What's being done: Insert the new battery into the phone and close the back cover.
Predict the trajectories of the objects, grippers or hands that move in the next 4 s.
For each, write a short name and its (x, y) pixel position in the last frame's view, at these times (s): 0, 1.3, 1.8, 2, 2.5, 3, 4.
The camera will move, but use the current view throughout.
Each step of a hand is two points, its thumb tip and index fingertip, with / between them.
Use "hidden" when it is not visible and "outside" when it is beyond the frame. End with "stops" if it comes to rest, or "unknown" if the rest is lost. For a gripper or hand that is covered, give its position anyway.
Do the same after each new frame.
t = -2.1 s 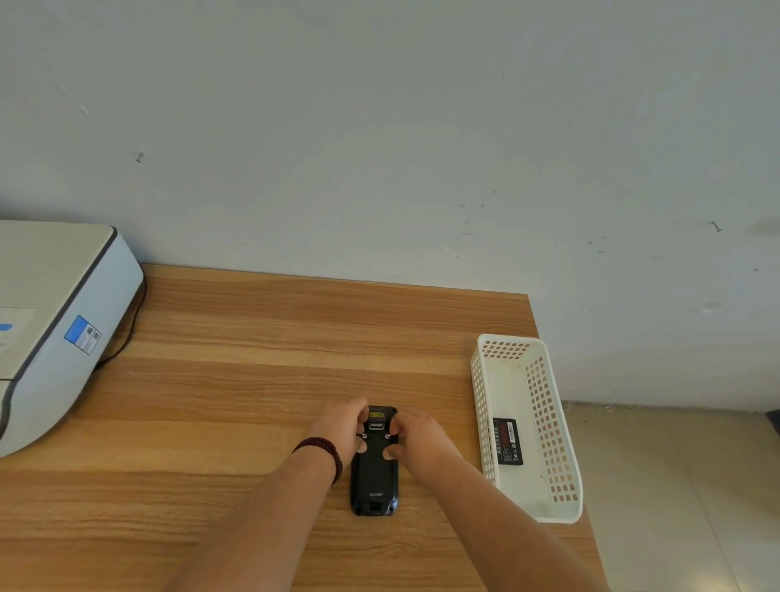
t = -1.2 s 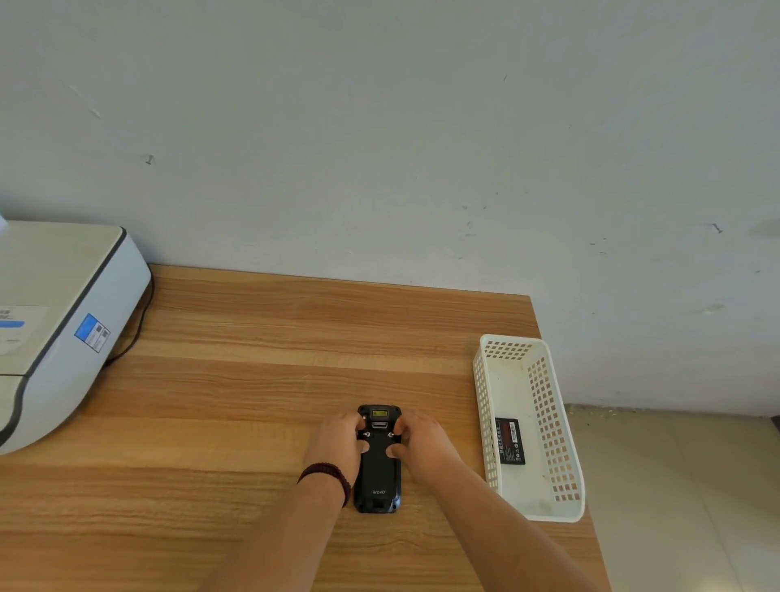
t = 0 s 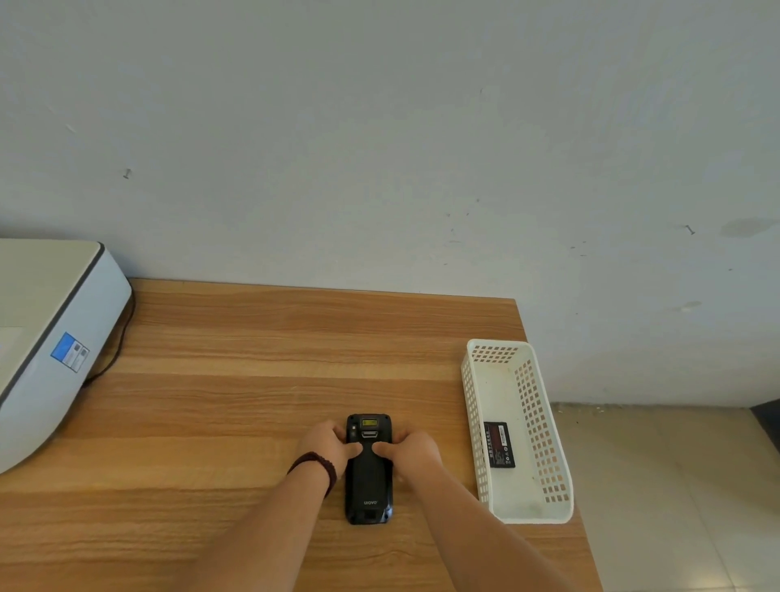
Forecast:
left hand: (362, 445)/(348, 439) (367, 493)/(350, 448) (361, 512)/(346, 457) (362, 516)/(347, 460) (360, 470)/(347, 466) (367, 449)/(345, 455) (362, 485)/(349, 466)
right hand: (375, 444)/(392, 443) (372, 489)/(389, 474) (378, 510)/(391, 482) (379, 513)/(390, 486) (382, 468)/(393, 462) (379, 448)/(394, 450) (384, 460)/(394, 461)

